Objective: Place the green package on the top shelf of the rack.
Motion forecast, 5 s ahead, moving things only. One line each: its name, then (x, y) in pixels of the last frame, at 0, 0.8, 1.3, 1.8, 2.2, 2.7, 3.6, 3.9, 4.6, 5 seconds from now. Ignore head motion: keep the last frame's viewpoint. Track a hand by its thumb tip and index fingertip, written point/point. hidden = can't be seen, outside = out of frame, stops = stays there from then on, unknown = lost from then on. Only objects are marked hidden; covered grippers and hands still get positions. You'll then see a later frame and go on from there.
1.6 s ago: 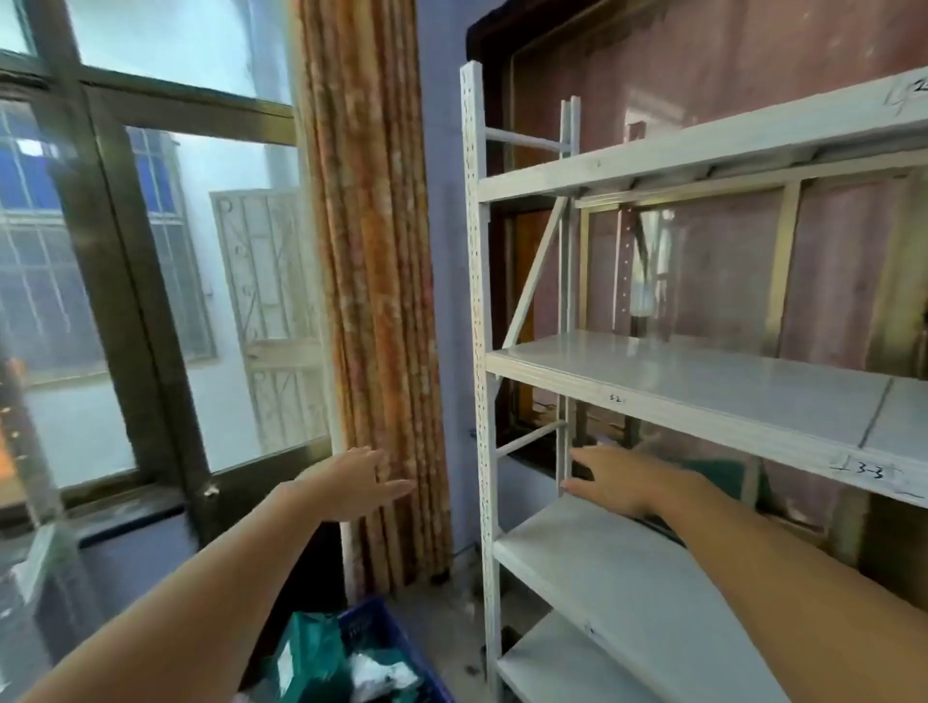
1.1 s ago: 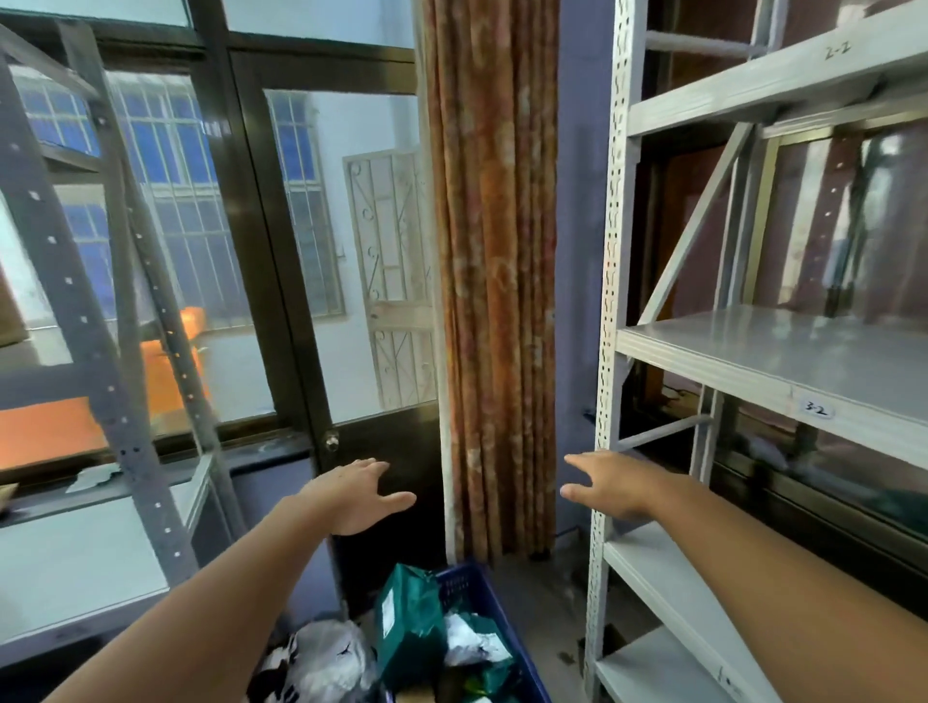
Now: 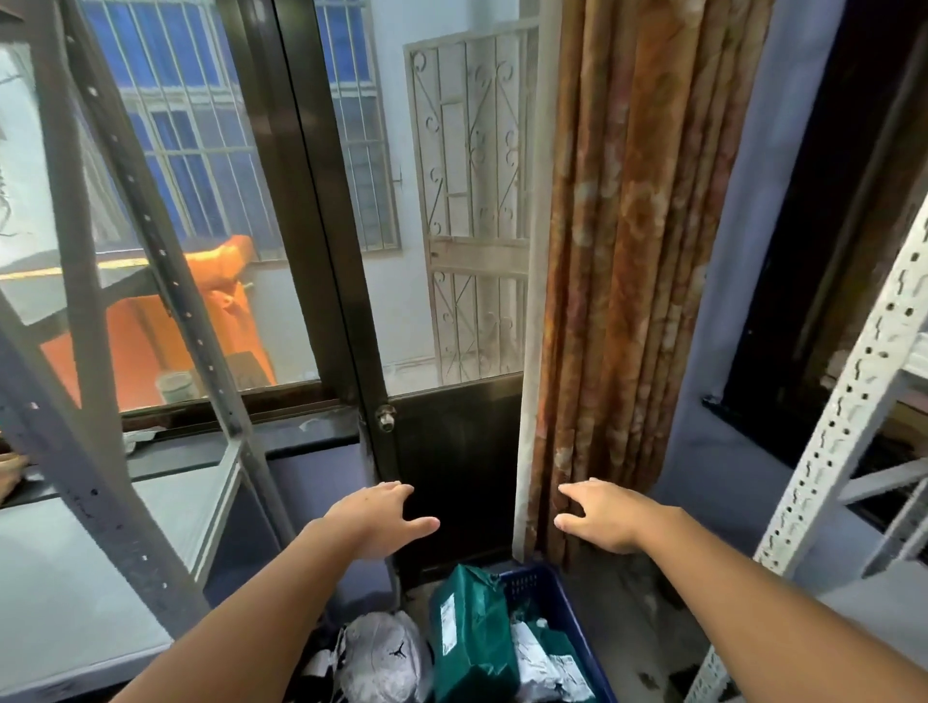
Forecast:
tall green package marked 2-3: (473, 638) (473, 638) (473, 638) (470, 638) (454, 607) (468, 417) (642, 162) (853, 172) hidden hidden
left hand: (437, 517)/(409, 480) (454, 562)/(426, 557) (443, 639)/(419, 663) (431, 672)/(439, 688) (426, 640)/(439, 643) (438, 441)/(450, 454) (550, 194)/(608, 225) (704, 179)/(782, 222) unknown
right hand: (555, 514)/(562, 478) (507, 575)/(514, 563) (494, 641)/(511, 637) (482, 625)/(499, 641) (471, 595)/(490, 605) (506, 415)/(491, 434) (744, 139)/(685, 180) outside/(905, 198) unknown

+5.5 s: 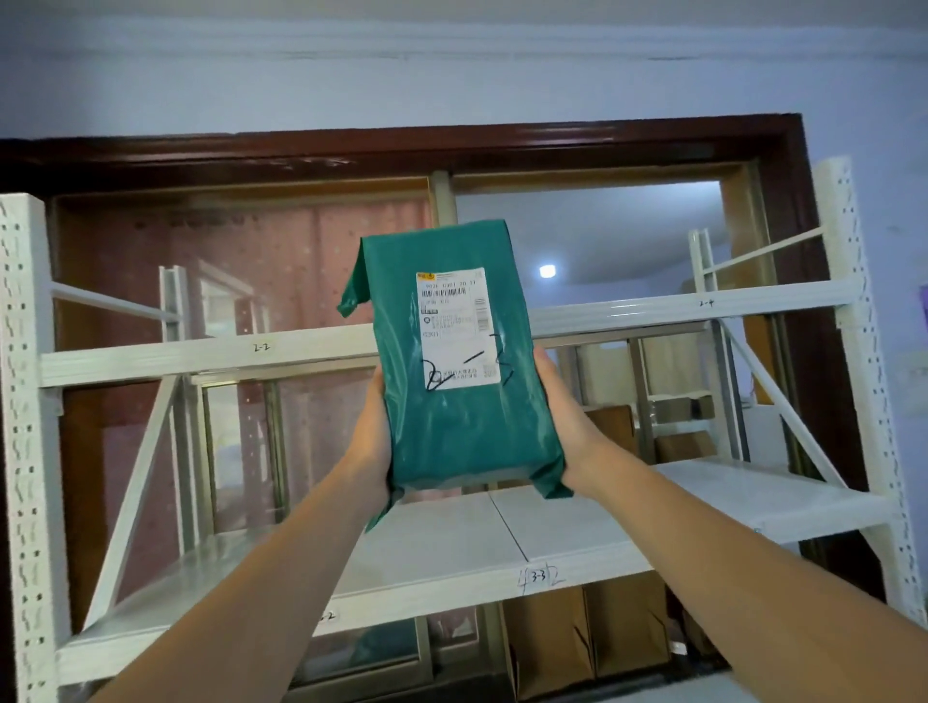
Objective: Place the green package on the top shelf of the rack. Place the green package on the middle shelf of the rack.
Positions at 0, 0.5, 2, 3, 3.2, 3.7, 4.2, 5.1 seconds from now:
tall green package marked 2-3: (458, 355) (484, 186) (409, 258) stops
left hand: (390, 364)/(437, 391) (452, 203)/(428, 226) (400, 312)/(386, 295) (402, 311)/(387, 302) (402, 307)/(380, 303) (405, 295)/(371, 308) (416, 325)/(377, 317) outside
right hand: (527, 344)/(486, 374) (546, 173)/(503, 202) (425, 318)/(430, 300) (428, 312)/(443, 300) (434, 302)/(463, 292) (434, 297)/(455, 288) (439, 320)/(456, 313) outside/(320, 696)

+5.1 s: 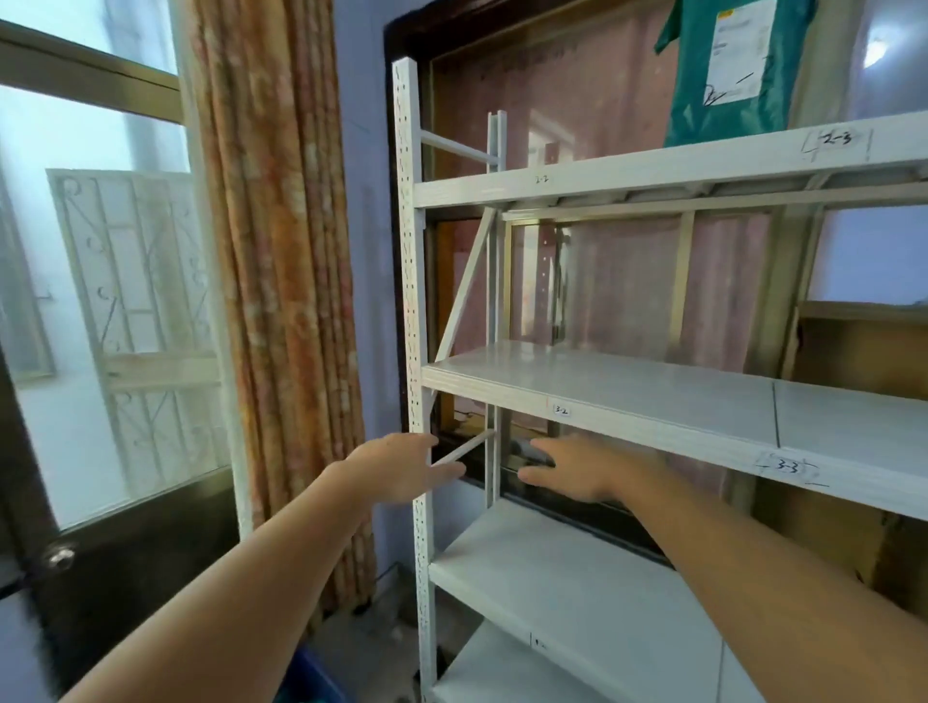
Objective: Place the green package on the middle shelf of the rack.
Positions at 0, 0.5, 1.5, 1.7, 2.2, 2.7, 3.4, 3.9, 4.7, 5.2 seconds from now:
soft green package marked 3-4: hidden outside outside outside outside outside outside outside (288, 623) (260, 417)
left hand: (467, 463)/(436, 443) (352, 560)/(319, 547) (266, 585)/(232, 586) (254, 594)/(218, 599) (237, 599)/(213, 613) (216, 614)/(191, 636) outside unknown
right hand: (516, 470)/(531, 444) (416, 555)/(435, 520) (324, 562)/(331, 540) (316, 567)/(321, 548) (294, 578)/(305, 571) (281, 605)/(287, 596) outside outside (308, 589)/(318, 613) (290, 402)/(289, 411)

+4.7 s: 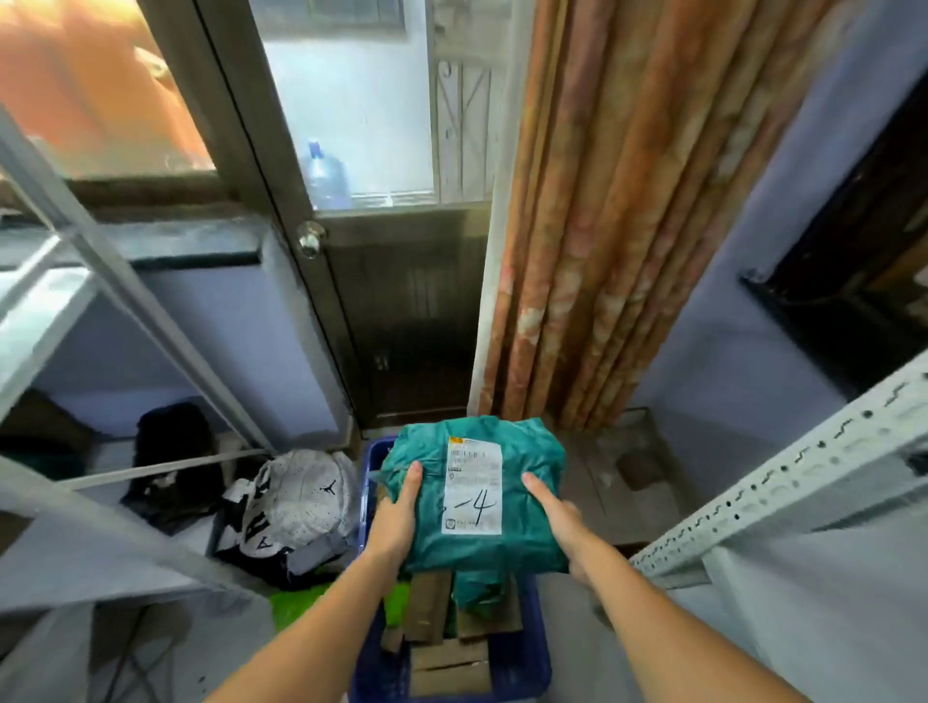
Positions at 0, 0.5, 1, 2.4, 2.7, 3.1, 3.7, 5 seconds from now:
soft green package marked 3-4: (473, 496) (534, 99) outside hidden hidden hidden hidden hidden
left hand: (419, 459)/(418, 485) outside/(428, 106) outside unknown
right hand: (514, 479)/(519, 502) (646, 66)/(625, 113) outside unknown

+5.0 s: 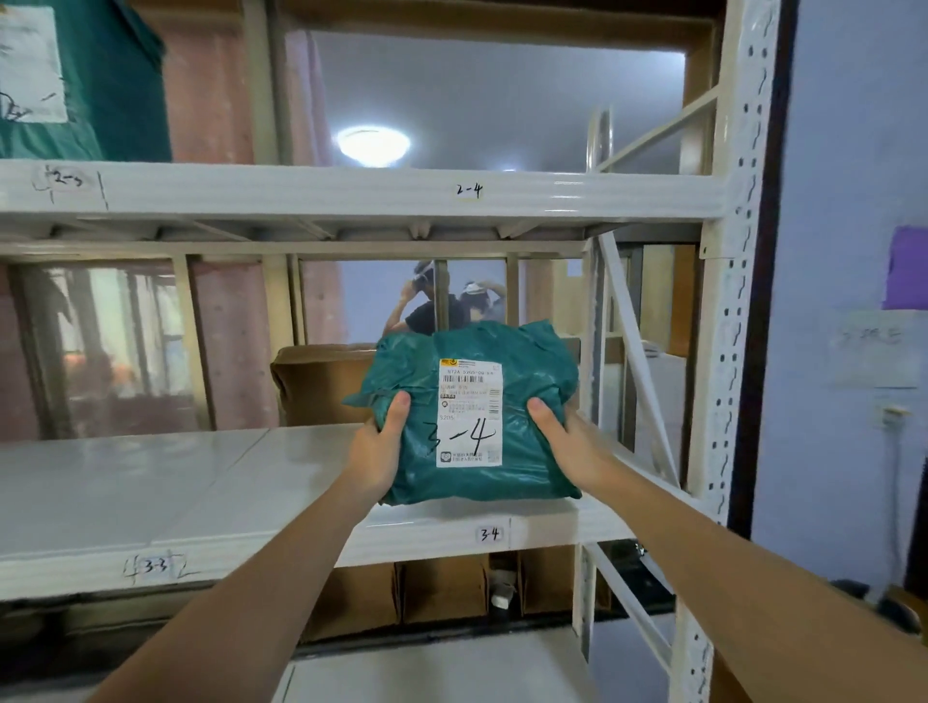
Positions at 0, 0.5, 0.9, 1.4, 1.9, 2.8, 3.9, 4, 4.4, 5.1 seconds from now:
soft green package marked 3-4: (473, 415) (448, 442) (439, 442) (436, 428) (433, 414) (433, 406) (421, 400) (421, 400) (421, 400) hidden
left hand: (403, 390)/(406, 416) (380, 429)/(387, 450) (377, 437)/(376, 453) (381, 421)/(377, 435) (383, 407)/(376, 426) (384, 400)/(377, 417) (358, 432)/(327, 432) (347, 435)/(316, 436) (214, 500)/(184, 481) unknown
right hand: (528, 393)/(522, 401) (494, 451)/(495, 450) (486, 459)/(494, 454) (479, 441)/(489, 441) (472, 424)/(482, 427) (469, 417)/(478, 422) (465, 437)/(502, 409) (456, 442)/(479, 418) (321, 477)/(363, 451) outside

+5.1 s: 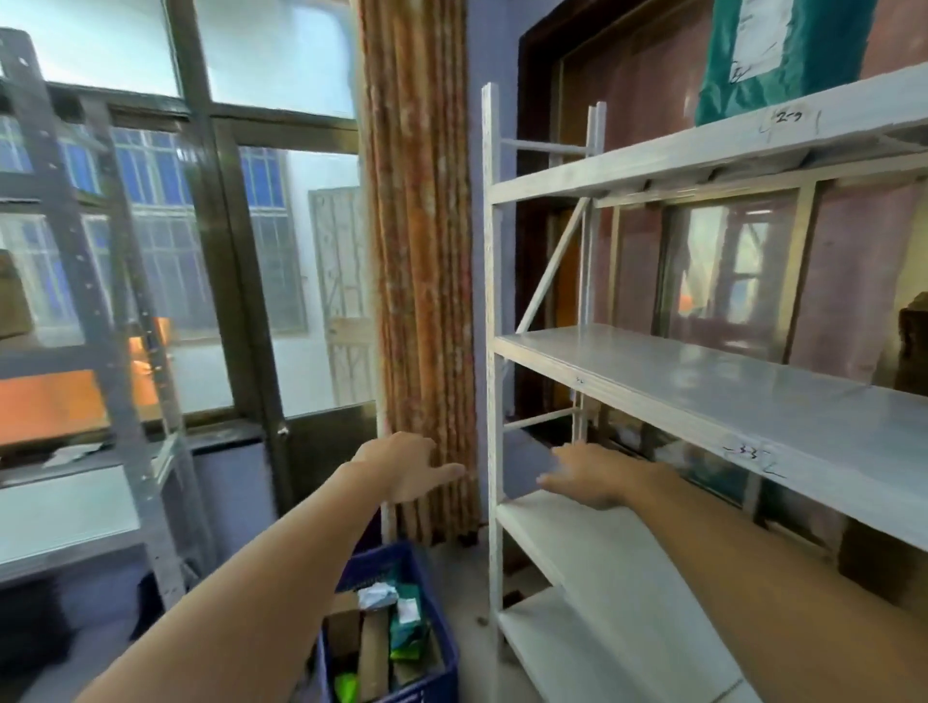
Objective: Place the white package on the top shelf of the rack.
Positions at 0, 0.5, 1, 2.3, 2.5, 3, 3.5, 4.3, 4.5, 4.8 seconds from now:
small white package: (377, 596) (377, 596) (377, 596) (377, 596) (377, 596) (377, 596) (377, 596) (373, 596) (366, 592) (356, 554)
left hand: (467, 462)/(436, 455) (299, 534)/(268, 517) (321, 537)/(297, 539) (308, 472)/(294, 471) (319, 468)/(305, 472) (341, 475)/(330, 484) (344, 532)/(330, 540) (365, 587)/(361, 601) (352, 590)/(350, 595) (337, 544)/(325, 558)
right hand: (531, 474)/(554, 447) (407, 521)/(431, 493) (405, 526)/(422, 503) (370, 469)/(387, 464) (378, 465)/(392, 461) (386, 474)/(396, 475) (384, 532)/(395, 532) (387, 594)/(387, 602) (379, 595)/(378, 594) (350, 559)/(358, 556)

